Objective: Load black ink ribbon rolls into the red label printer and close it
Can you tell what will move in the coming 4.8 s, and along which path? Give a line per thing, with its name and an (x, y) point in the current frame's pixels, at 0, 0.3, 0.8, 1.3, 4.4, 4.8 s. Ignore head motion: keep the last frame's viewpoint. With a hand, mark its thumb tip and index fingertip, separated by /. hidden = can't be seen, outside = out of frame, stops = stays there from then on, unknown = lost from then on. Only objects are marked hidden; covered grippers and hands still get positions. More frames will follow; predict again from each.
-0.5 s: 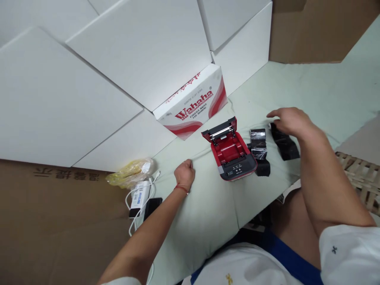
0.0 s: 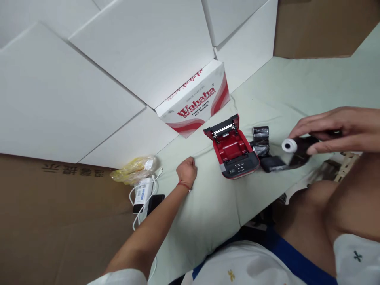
black ink ribbon roll: (259, 136) (242, 144) (233, 145) (233, 148) (290, 130) (284, 129)
left hand: (190, 167)/(194, 167) (190, 168)/(194, 166) (190, 168)/(194, 166) (190, 168)/(195, 166) (200, 177)/(205, 177) (200, 177)/(205, 177)

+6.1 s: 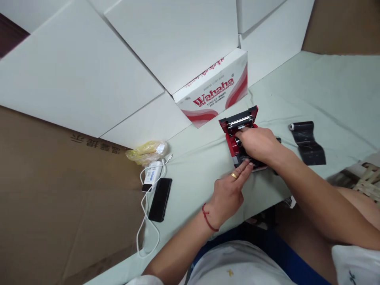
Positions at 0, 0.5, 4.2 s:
black ink ribbon roll: (246, 142) (287, 135) (287, 135)
black ink ribbon roll: (275, 142) hidden (288, 158)
left hand: (236, 187)/(256, 164) (246, 187)/(260, 161) (201, 158)/(205, 157)
right hand: (246, 140)/(239, 141) (241, 129)/(235, 128) (282, 149)/(269, 149)

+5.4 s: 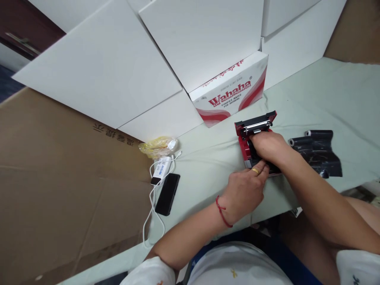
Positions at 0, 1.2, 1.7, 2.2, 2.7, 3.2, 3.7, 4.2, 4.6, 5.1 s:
black ink ribbon roll: (300, 142) (300, 142) (300, 142) (300, 142) (300, 142) (300, 142) (300, 142) (291, 147) (280, 152) (260, 145)
black ink ribbon roll: (259, 146) hidden hidden (262, 152) (261, 149) (308, 135) (282, 143) stops
left hand: (256, 181)/(268, 167) (253, 187)/(268, 169) (250, 165)/(239, 154) (251, 168)/(239, 153) (228, 162)/(228, 165) (213, 166)/(217, 168) (212, 167)/(217, 168) (213, 166)/(217, 168) (216, 168)/(224, 165) (247, 184)/(267, 169)
right hand: (258, 142)/(254, 143) (278, 157)/(273, 160) (285, 180)/(267, 181) unknown

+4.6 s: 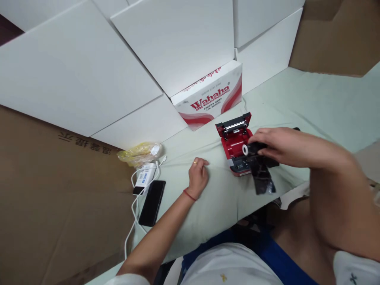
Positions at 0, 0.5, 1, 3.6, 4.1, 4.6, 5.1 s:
black ink ribbon roll: (255, 149) (240, 143) (240, 148) hidden (274, 139) stops
black ink ribbon roll: (290, 133) (290, 133) (290, 133) (290, 133) (295, 137) (287, 151) (239, 145)
left hand: (201, 170)/(209, 166) (230, 182)/(247, 166) (235, 183)/(249, 166) (194, 159)/(198, 161) (194, 159)/(198, 160) (194, 159)/(199, 158) (229, 186)/(248, 170)
right hand: (261, 151)/(250, 150) (242, 140)/(236, 139) (237, 138)/(233, 136) unknown

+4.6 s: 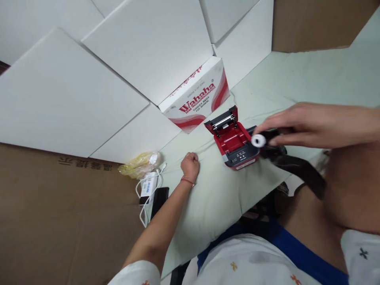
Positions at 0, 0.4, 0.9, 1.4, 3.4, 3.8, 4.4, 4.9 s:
black ink ribbon roll: (267, 127) (267, 127) (267, 127) (267, 127) (267, 127) (267, 127) (268, 127) (243, 139)
black ink ribbon roll: (271, 139) (228, 140) (230, 141) (234, 144) hidden (290, 119) hidden hidden
left hand: (192, 160)/(198, 159) (227, 182)/(242, 163) (230, 181)/(242, 163) (232, 183)/(244, 163) (191, 168)/(194, 169) (193, 169)/(197, 170) (193, 169)/(197, 170) (215, 178)/(218, 169)
right hand: (262, 142)/(246, 140) (231, 138)/(227, 138) (230, 143)/(228, 142) (234, 133)/(228, 132) unknown

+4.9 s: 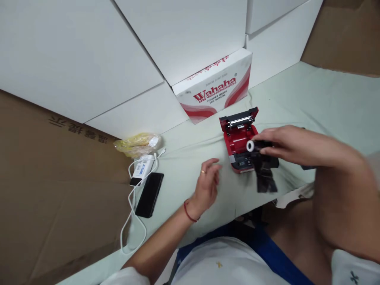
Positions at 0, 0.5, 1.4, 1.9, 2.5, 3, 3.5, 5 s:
black ink ribbon roll: (260, 146) (244, 141) (242, 142) hidden hidden (244, 143) (256, 137) (279, 138)
black ink ribbon roll: hidden (293, 133) (293, 133) (293, 133) (293, 133) (293, 133) hidden (246, 141)
left hand: (217, 178)/(222, 169) (237, 187)/(256, 170) (247, 181)/(252, 166) (232, 173)/(240, 164) (236, 162)/(224, 147) (228, 161)/(219, 152) (192, 160)/(194, 160) (218, 166)/(228, 163)
right hand: (264, 151)/(253, 148) (246, 139)/(238, 137) (239, 128)/(234, 120) (260, 153)/(244, 150) (268, 171)/(246, 171) (248, 139)/(241, 140) (264, 141)/(250, 137) (247, 143)/(239, 141)

